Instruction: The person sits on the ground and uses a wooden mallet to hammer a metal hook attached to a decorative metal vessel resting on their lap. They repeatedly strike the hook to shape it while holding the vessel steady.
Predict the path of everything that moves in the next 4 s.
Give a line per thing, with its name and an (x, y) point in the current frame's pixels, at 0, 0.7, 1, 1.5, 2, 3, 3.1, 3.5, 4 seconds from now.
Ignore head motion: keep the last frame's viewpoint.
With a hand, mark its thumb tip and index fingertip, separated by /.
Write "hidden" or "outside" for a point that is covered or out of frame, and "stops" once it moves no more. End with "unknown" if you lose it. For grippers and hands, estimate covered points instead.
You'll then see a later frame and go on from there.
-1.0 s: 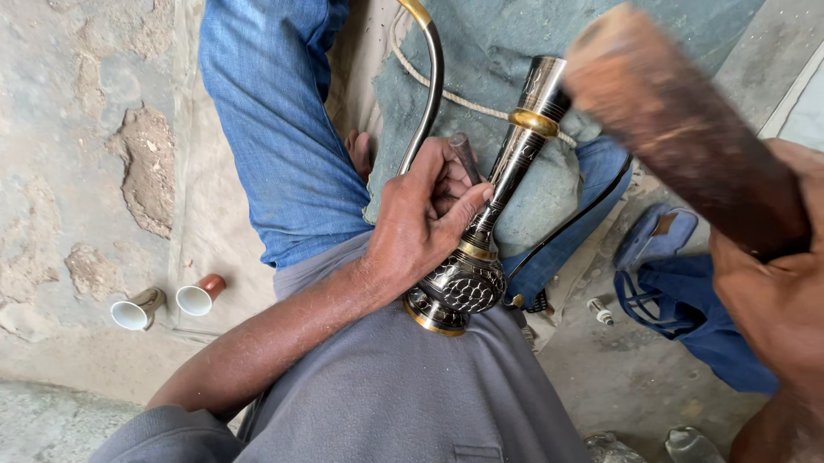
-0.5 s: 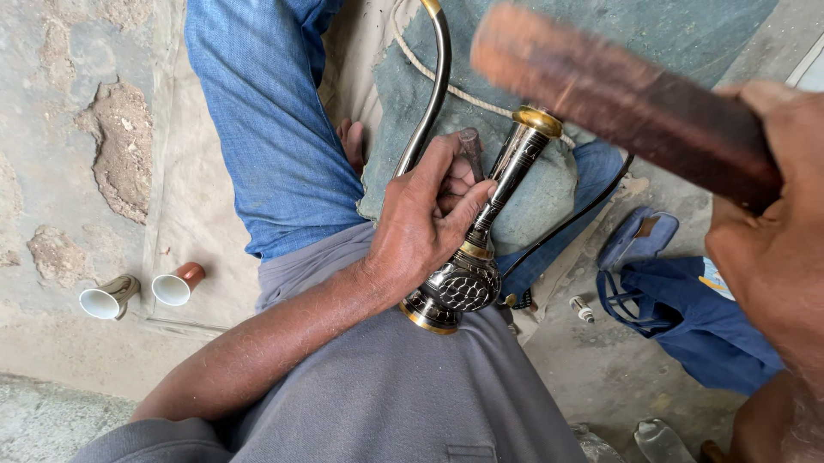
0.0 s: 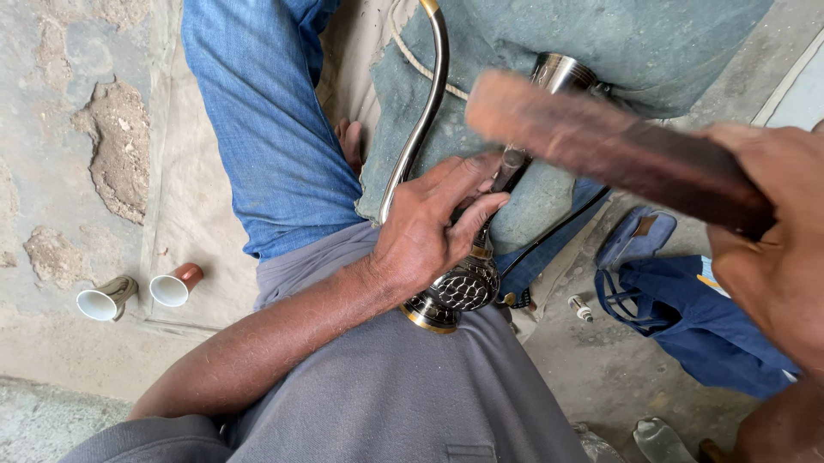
dark wooden mallet stick: (624, 152) (740, 209) (677, 222) (747, 170) (688, 118) (792, 106) (780, 213) (669, 288) (672, 320)
small metal chisel: (507, 172) (523, 159) (528, 174) (522, 178) (522, 171) (522, 157) (538, 192) (552, 214) (560, 232)
left hand: (504, 205)/(500, 158) (507, 196)/(529, 146) (513, 201)/(544, 154) (506, 201)/(532, 162) (496, 188)/(505, 150) (512, 188)/(529, 152) (512, 207)/(547, 177) (517, 228)/(575, 200) (520, 238)/(585, 226)
right hand: (710, 203)/(697, 170) (661, 290)/(698, 248) (665, 290)/(715, 212) (681, 253)/(730, 193) (648, 187)/(652, 143) (733, 209)/(748, 234) (725, 244)/(741, 225) (589, 331)/(623, 321) (621, 346)/(658, 354)

